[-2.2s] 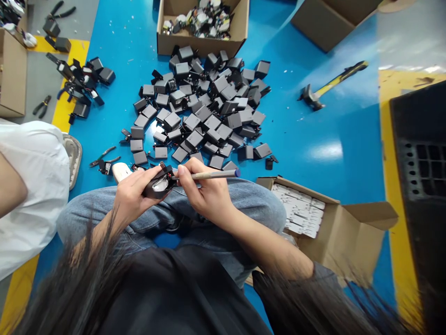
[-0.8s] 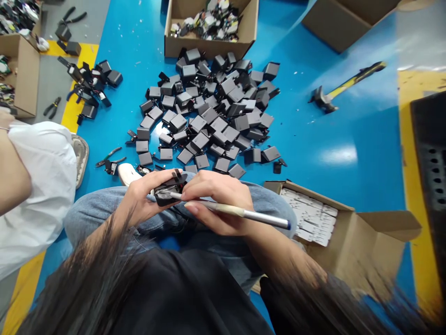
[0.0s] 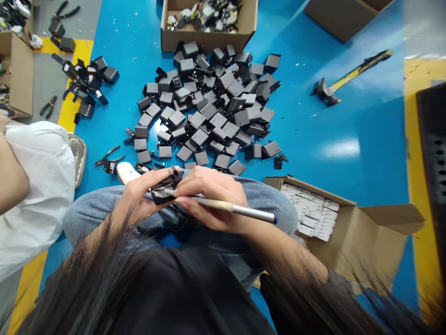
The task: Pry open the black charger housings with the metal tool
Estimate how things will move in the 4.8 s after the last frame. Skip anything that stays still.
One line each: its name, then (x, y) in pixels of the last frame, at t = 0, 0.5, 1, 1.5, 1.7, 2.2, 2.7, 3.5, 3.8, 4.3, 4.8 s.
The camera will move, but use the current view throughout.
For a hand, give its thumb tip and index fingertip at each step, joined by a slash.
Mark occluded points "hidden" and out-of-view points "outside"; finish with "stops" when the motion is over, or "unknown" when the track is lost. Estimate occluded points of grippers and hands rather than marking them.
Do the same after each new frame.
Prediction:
metal pry tool with blue end: (224, 206) (215, 212) (210, 208) (204, 209) (198, 214) (194, 214) (187, 213) (197, 203) (200, 186) (180, 216) (211, 201)
black charger housing: (164, 189) (164, 186) (165, 183) (164, 182) (165, 181) (166, 179) (164, 179) (166, 180) (163, 183) (165, 177) (163, 177)
left hand: (178, 198)/(180, 168) (174, 194)/(176, 167) (171, 189)/(173, 167) (170, 187)/(170, 168) (166, 186)/(169, 167) (163, 185)/(168, 165) (160, 184)/(169, 165) (168, 188)/(170, 165) (175, 189)/(171, 166) (158, 183)/(167, 164) (173, 185)/(167, 160)
right hand: (175, 201)/(177, 202) (168, 202)/(172, 201) (167, 195)/(172, 197) (165, 193)/(171, 195) (162, 193)/(169, 194) (168, 187)/(169, 194) (165, 188)/(166, 193) (166, 190)/(166, 189) (170, 181)/(173, 185) (160, 194)/(162, 195) (178, 190)/(175, 190)

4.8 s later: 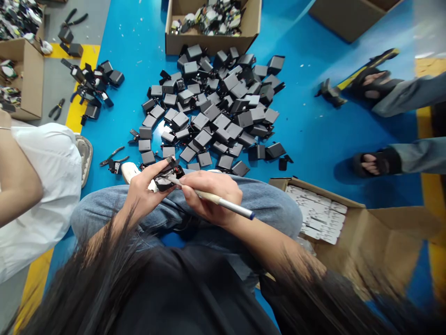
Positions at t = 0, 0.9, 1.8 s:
metal pry tool with blue end: (215, 199) (210, 200) (228, 161)
black charger housing: (168, 177) (167, 178) (139, 157)
left hand: (177, 184)/(172, 160) (176, 185)/(174, 161) (147, 161)/(141, 143)
right hand: (182, 188)/(180, 188) (176, 189)/(175, 188) (204, 158)/(197, 158)

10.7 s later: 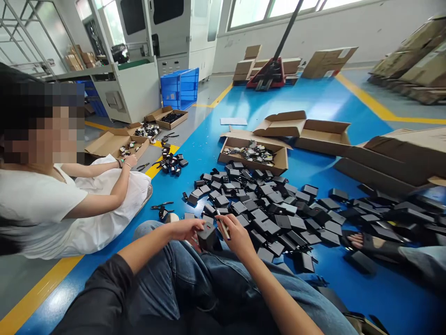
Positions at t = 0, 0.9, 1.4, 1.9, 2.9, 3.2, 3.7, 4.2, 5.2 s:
metal pry tool with blue end: (223, 225) (196, 228) (196, 209) (195, 211) (225, 222) (223, 225) (233, 228) (228, 221) (223, 222)
black charger housing: (207, 236) (189, 242) (188, 220) (189, 225) (203, 215) (205, 218) (219, 215) (216, 217) (213, 221)
left hand: (207, 227)/(213, 230) (204, 237)/(204, 244) (200, 216)/(198, 222) (202, 219)/(203, 226) (197, 203)/(200, 204) (199, 207)/(202, 206) (210, 208)/(211, 208) (210, 214)/(204, 196) (206, 208)/(203, 198)
right hand: (219, 222)/(214, 219) (203, 226)/(192, 220) unknown

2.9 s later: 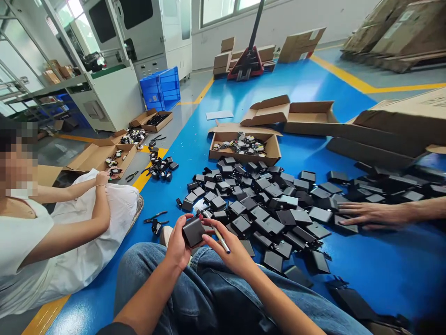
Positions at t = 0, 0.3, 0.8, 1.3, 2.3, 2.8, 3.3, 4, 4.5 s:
metal pry tool with blue end: (220, 237) (217, 242) (228, 246) (222, 236) (218, 238) (222, 240) (256, 253) (247, 270) (251, 270)
black charger housing: (194, 232) (197, 236) (212, 230) (208, 234) (206, 237) (202, 233) (190, 229) (202, 237) (206, 244)
left hand: (186, 217)/(191, 217) (188, 222)/(193, 219) (200, 223)/(204, 220) (198, 234)/(192, 209) (195, 226)/(191, 212) (214, 242)/(205, 221) (203, 234)/(192, 216) (210, 245)/(206, 222) (216, 256)/(214, 228)
right hand: (205, 236)/(202, 222) (202, 239)/(200, 226) (207, 240)/(212, 223) (205, 244)/(208, 219) (204, 243)/(205, 222) (208, 244)/(211, 219) (243, 243)/(225, 232) (221, 255)/(219, 255) (222, 255)/(220, 254)

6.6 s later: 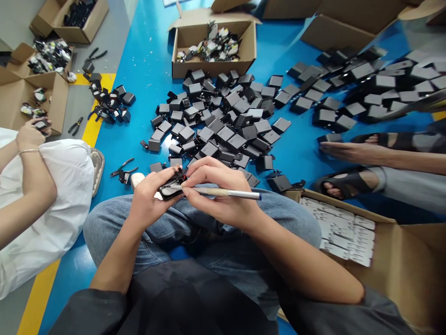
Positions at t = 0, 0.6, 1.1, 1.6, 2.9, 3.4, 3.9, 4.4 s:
metal pry tool with blue end: (217, 192) (220, 191) (207, 187) (198, 184) (208, 190) (205, 190) (217, 184) (212, 187)
black charger housing: (172, 186) (181, 187) (174, 184) (177, 181) (170, 179) stops
left hand: (184, 192)/(181, 169) (187, 195)/(181, 170) (180, 190)/(175, 166) (184, 188)/(177, 166) (177, 183)/(173, 165) (175, 182)/(171, 164) (179, 184)/(170, 162) (178, 184)/(174, 163)

